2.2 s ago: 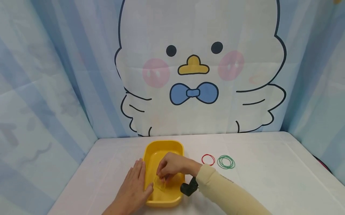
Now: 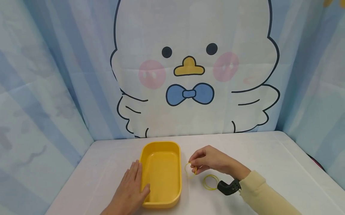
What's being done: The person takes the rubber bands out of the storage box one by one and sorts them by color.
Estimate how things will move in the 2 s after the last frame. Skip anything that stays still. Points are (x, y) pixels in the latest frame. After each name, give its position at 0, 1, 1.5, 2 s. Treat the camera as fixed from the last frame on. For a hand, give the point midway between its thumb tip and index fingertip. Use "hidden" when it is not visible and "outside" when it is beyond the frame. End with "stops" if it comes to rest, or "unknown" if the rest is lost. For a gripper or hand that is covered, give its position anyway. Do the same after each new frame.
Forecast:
yellow rubber band: (191, 170) (208, 181) (213, 182) (213, 182)
right hand: (192, 162) (209, 172) (215, 173) unknown

